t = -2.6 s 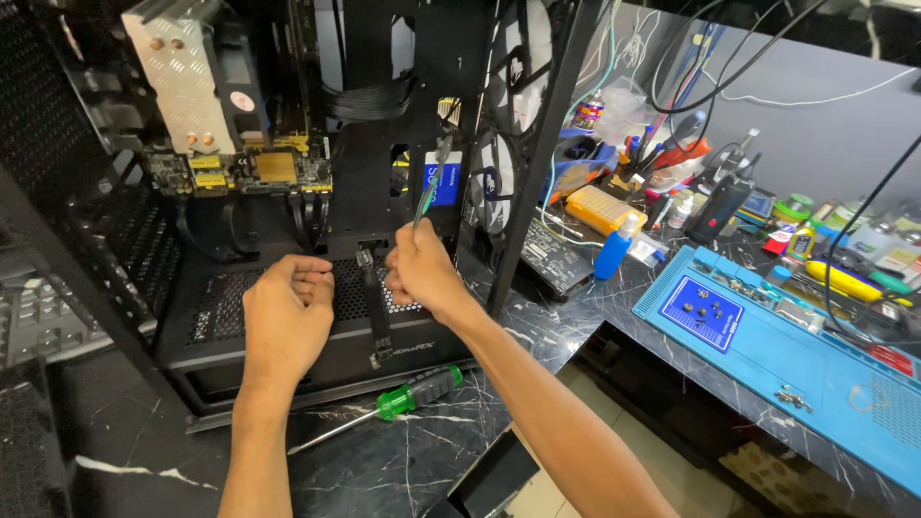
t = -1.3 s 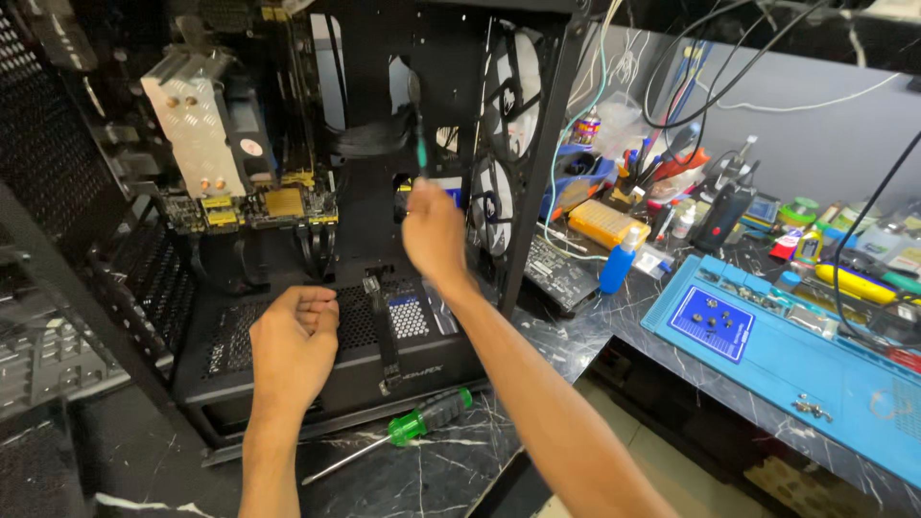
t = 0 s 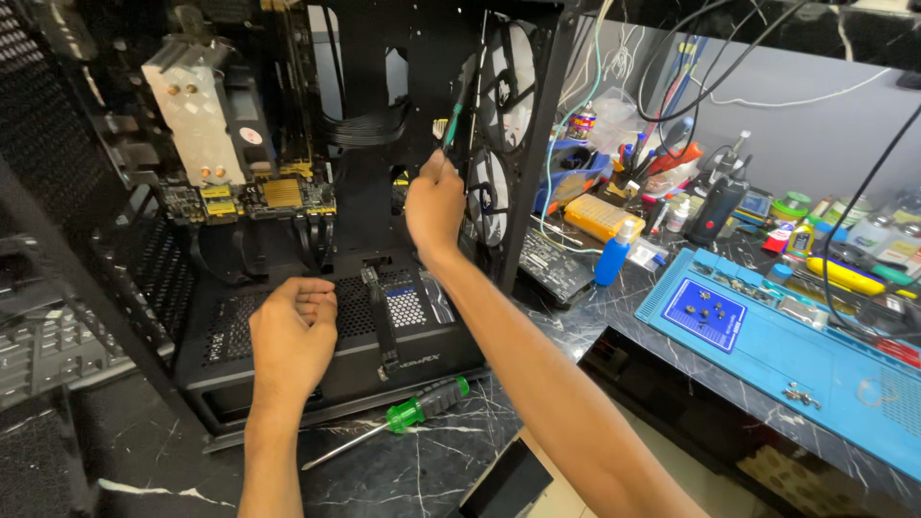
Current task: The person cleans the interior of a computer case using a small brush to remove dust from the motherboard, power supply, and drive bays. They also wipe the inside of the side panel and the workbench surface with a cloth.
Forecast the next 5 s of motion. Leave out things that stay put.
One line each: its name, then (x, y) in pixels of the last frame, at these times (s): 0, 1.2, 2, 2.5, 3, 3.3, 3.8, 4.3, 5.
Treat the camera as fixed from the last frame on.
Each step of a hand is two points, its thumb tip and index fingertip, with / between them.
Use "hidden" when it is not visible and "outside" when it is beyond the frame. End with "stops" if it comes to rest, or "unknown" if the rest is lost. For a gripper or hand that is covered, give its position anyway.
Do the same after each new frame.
green and grey toothbrush: (453, 121) (395, 74) (430, 81) (413, 181) (376, 96) (382, 162) (401, 191) (426, 198) (439, 208)
right hand: (441, 152)/(433, 155) (420, 109)/(415, 133) (431, 113)/(421, 121) (409, 213)/(395, 240) (385, 148)/(369, 170) (376, 180)/(369, 205) (401, 215)/(396, 250) (428, 225)/(418, 262) (439, 239)/(427, 274)

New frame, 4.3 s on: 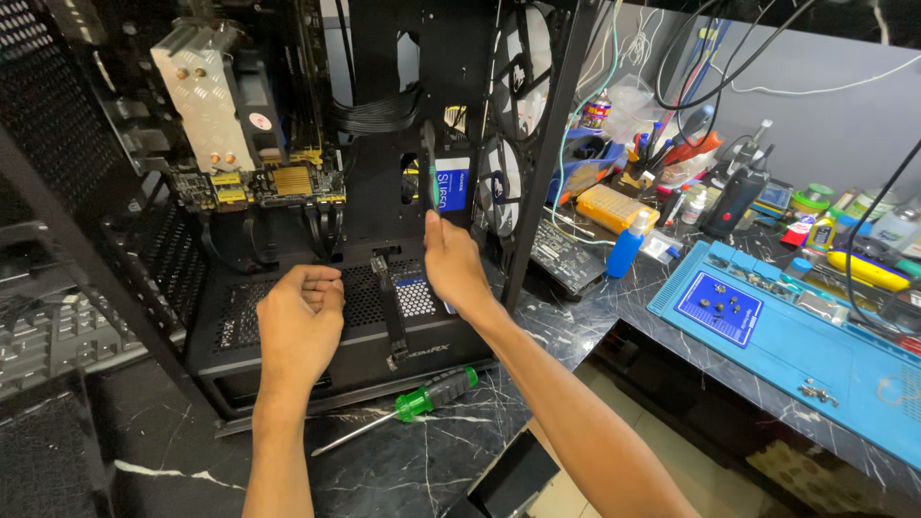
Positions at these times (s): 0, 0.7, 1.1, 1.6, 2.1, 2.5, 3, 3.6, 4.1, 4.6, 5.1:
green and grey toothbrush: (433, 181) (447, 192) (455, 192) (443, 174) (458, 167) (431, 90) (409, 56) (466, 69) (435, 189) (341, 270) (299, 260)
left hand: (332, 283)/(334, 276) (331, 282)/(335, 275) (332, 283)/(335, 275) (332, 283)/(334, 275) (332, 283)/(335, 277) (328, 283)/(332, 276) (327, 284)/(336, 277) (327, 283)/(334, 276) (294, 287)/(282, 277) (259, 318)/(246, 298) (256, 325)/(244, 294)
right hand: (435, 209)/(426, 247) (447, 223)/(434, 258) (449, 224)/(435, 258) (436, 203)/(422, 237) (446, 202)/(431, 247) (430, 124)/(417, 151) (435, 70)/(432, 121) (468, 95)/(436, 137) (455, 222)/(442, 245) (369, 269)/(376, 271) (319, 256)/(334, 249)

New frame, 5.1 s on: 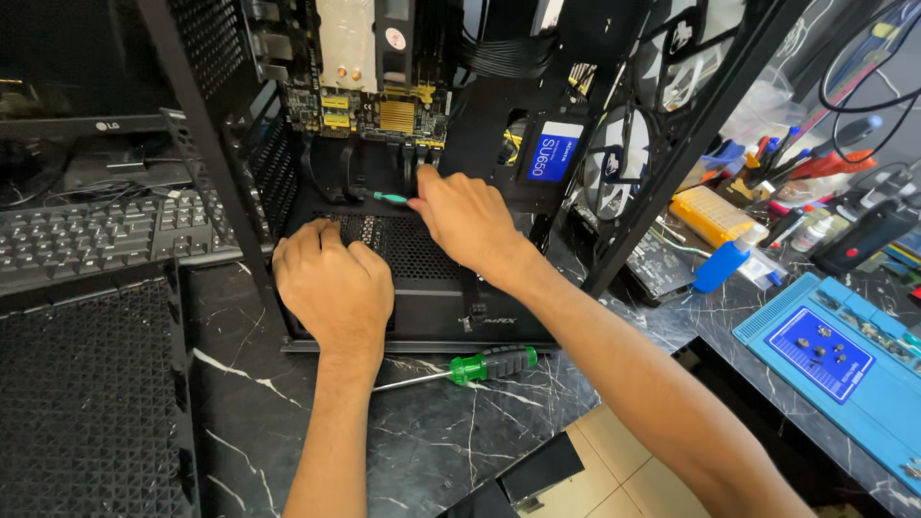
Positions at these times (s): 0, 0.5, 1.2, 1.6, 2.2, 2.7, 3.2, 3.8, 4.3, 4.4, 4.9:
green and grey toothbrush: (393, 199) (386, 193) (393, 197) (395, 203) (404, 217) (358, 208) (349, 245) (480, 258) (729, 319) (688, 342) (334, 378)
left hand: (342, 255)/(336, 222) (343, 255)/(335, 222) (340, 253)/(334, 222) (341, 253)/(334, 223) (334, 262)/(341, 232) (255, 276)/(231, 279) (258, 279)/(242, 256) (258, 280)/(243, 263) (229, 341)/(217, 304) (265, 379)/(267, 339) (307, 454)/(271, 419)
right hand: (414, 199)/(429, 194) (412, 193)/(426, 196) (419, 202)/(423, 197) (428, 209)/(434, 216) (431, 230)/(448, 229) (375, 219)/(391, 218) (376, 242)/(388, 244) (515, 284)/(530, 293) (732, 346)/(706, 390) (656, 382)/(646, 404) (349, 452)/(350, 420)

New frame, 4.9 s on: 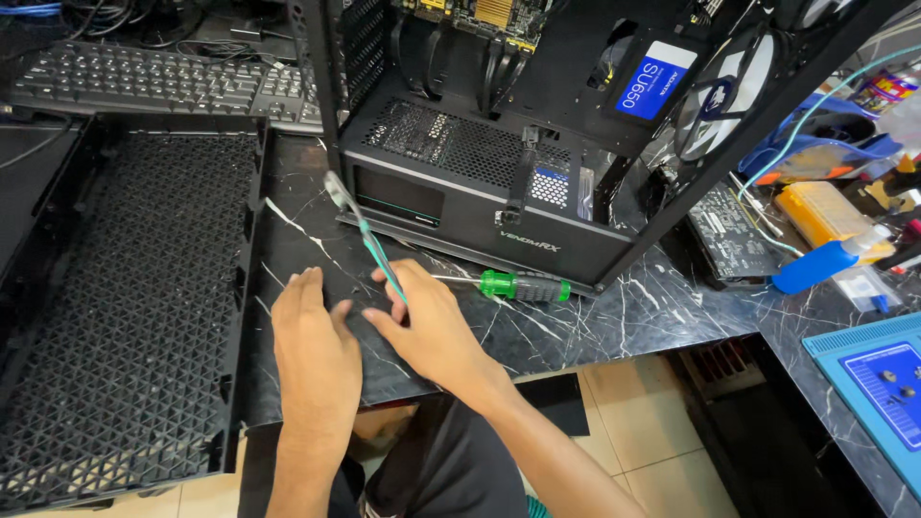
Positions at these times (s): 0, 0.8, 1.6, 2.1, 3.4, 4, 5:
green and grey toothbrush: (373, 246) (396, 240) (209, 255) (142, 250) hidden hidden hidden
left hand: (336, 307)/(313, 268) (352, 288)/(347, 275) (174, 354)/(179, 336) (117, 359)/(118, 326) outside outside outside
right hand: (370, 314)/(377, 288) (389, 293)/(411, 301) (217, 325)/(224, 324) (166, 262)/(239, 302) outside/(650, 499) outside outside

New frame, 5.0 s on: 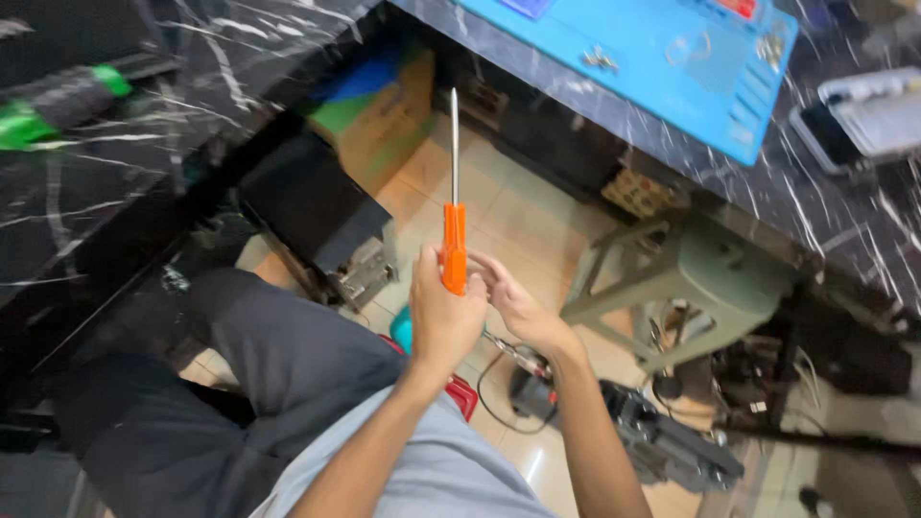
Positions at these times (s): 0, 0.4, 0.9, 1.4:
orange air blow gun with coiled hose: (455, 242) (435, 245) (514, 270) (495, 276)
left hand: (473, 279)/(455, 255) (466, 271)/(443, 262) (528, 302)/(511, 287) (514, 307)/(495, 291)
right hand: (487, 273)/(474, 250) (530, 363)/(545, 363) (532, 353)/(563, 357) (508, 360)/(545, 348)

